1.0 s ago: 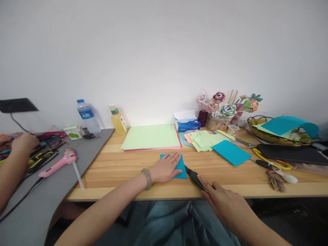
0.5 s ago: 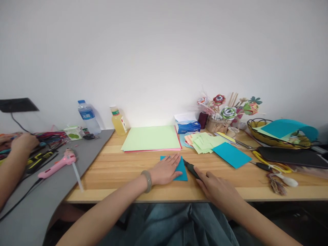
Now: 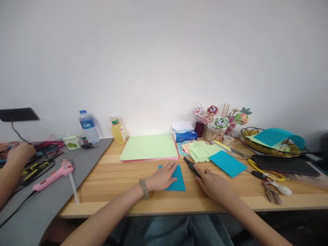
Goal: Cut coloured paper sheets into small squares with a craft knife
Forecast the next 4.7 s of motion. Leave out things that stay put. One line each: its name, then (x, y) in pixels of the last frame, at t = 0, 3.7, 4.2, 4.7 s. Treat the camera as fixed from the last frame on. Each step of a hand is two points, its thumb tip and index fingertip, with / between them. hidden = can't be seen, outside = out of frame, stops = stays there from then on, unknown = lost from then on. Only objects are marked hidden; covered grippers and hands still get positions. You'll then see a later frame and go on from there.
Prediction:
blue paper square: (174, 179) (239, 162) stops
left hand: (177, 179)/(177, 164) (221, 144)/(219, 138) (216, 135)/(215, 131) (216, 135)/(215, 130)
right hand: (198, 176)/(195, 166) (246, 139)/(241, 139) (223, 137)/(223, 135) (238, 131)/(239, 129)

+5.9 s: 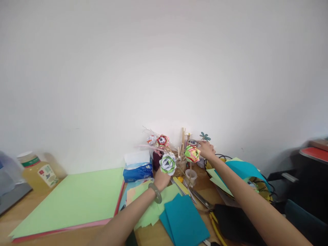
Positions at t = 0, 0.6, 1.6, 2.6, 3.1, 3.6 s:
yellow basket with black wire rim: (242, 180) (242, 180) (242, 180) (227, 171) (235, 158) (235, 153)
stack of white, pink and pastel paper strips: hidden hidden (234, 198) (234, 198) (234, 198) (238, 189)
long blue and green paper strips: (241, 171) (241, 171) (241, 171) (222, 163) (234, 153) (236, 146)
left hand: (174, 167)/(175, 165) (154, 197)/(159, 190) (145, 211)/(149, 208) (231, 196)/(238, 190) (233, 166)/(236, 166) (232, 160)/(236, 160)

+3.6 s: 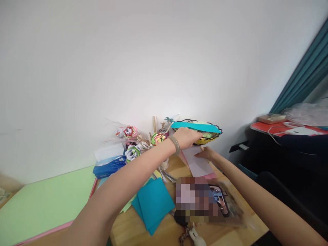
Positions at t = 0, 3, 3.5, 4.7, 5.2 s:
yellow basket with black wire rim: (197, 134) hidden (196, 147) stops
stack of white, pink and pastel paper strips: (198, 163) (191, 188) (131, 241) hidden hidden
large peach paper sheet: hidden (219, 149) (180, 190) (170, 201) (182, 175)
long blue and green paper strips: (197, 127) (195, 146) stops
right hand: (195, 150)/(196, 149) (197, 175)/(197, 168) (171, 168)/(175, 157) (188, 162)/(194, 155) (165, 194)/(170, 174)

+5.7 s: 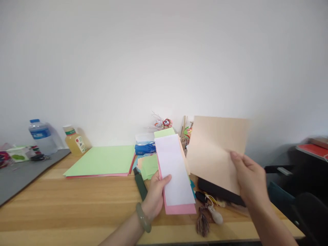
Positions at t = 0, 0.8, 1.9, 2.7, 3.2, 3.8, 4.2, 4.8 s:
stack of white, pink and pastel paper strips: (174, 172) (151, 170) (159, 180) (124, 195) (131, 194) (138, 198) (135, 198) (110, 201)
large peach paper sheet: (217, 153) hidden (183, 174) stops
narrow peach paper sheet: hidden hidden hidden hidden hidden (135, 176) (165, 169) (132, 192)
left hand: (174, 174)/(173, 167) (150, 166)/(152, 168) (140, 181)/(150, 171) (99, 195)/(100, 177) (102, 194)/(107, 169) (119, 198)/(124, 186) (117, 192)/(122, 187) (115, 185)/(122, 183)

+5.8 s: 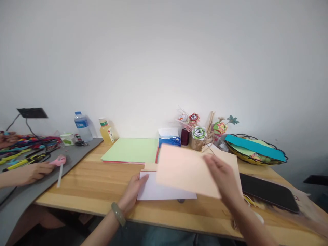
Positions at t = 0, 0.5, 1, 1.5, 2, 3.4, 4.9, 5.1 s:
stack of white, pink and pastel paper strips: (163, 189) (169, 186) (174, 182) (173, 191) (174, 188) (173, 200) (180, 192) (190, 196)
large peach paper sheet: (229, 166) (229, 166) (229, 166) (229, 166) (229, 166) (229, 166) hidden (271, 201)
narrow peach paper sheet: (188, 170) (220, 160) (219, 160) (219, 160) (219, 160) (219, 160) hidden (237, 158)
left hand: (151, 174)/(153, 176) (153, 175)/(155, 176) (156, 176)/(160, 178) (152, 186)/(153, 183) (150, 189)/(149, 177) (172, 188)/(180, 186) (178, 176)/(189, 183) (184, 182)/(195, 186)
right hand: (204, 157)/(196, 159) (229, 153)/(232, 154) (202, 196)/(207, 163) (191, 199)/(195, 181) (194, 197)/(194, 182) (204, 208)/(192, 196) unknown

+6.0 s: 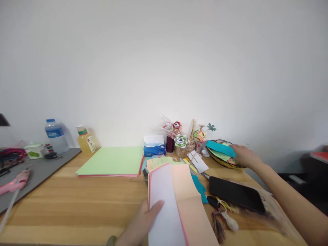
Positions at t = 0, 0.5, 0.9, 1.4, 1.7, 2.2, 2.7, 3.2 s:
stack of white, pink and pastel paper strips: (165, 207) (169, 186) (171, 186) (173, 187) (174, 185) (177, 188) (160, 171) (145, 174)
large peach paper sheet: (197, 220) (197, 199) (198, 198) (198, 196) (198, 192) (201, 197) (206, 186) (201, 209)
narrow peach paper sheet: (184, 182) (193, 180) (194, 180) (194, 177) (194, 174) (197, 175) (194, 170) (187, 168)
long blue and green paper strips: (222, 151) (221, 150) (219, 148) (224, 148) (225, 150) (259, 133) (179, 186) (168, 201)
left hand: (164, 199)/(166, 196) (168, 190)/(170, 188) (170, 190)/(171, 188) (174, 189)/(174, 184) (176, 186)/(175, 181) (180, 188)/(180, 185) (182, 184)/(184, 180) (167, 190)/(170, 181)

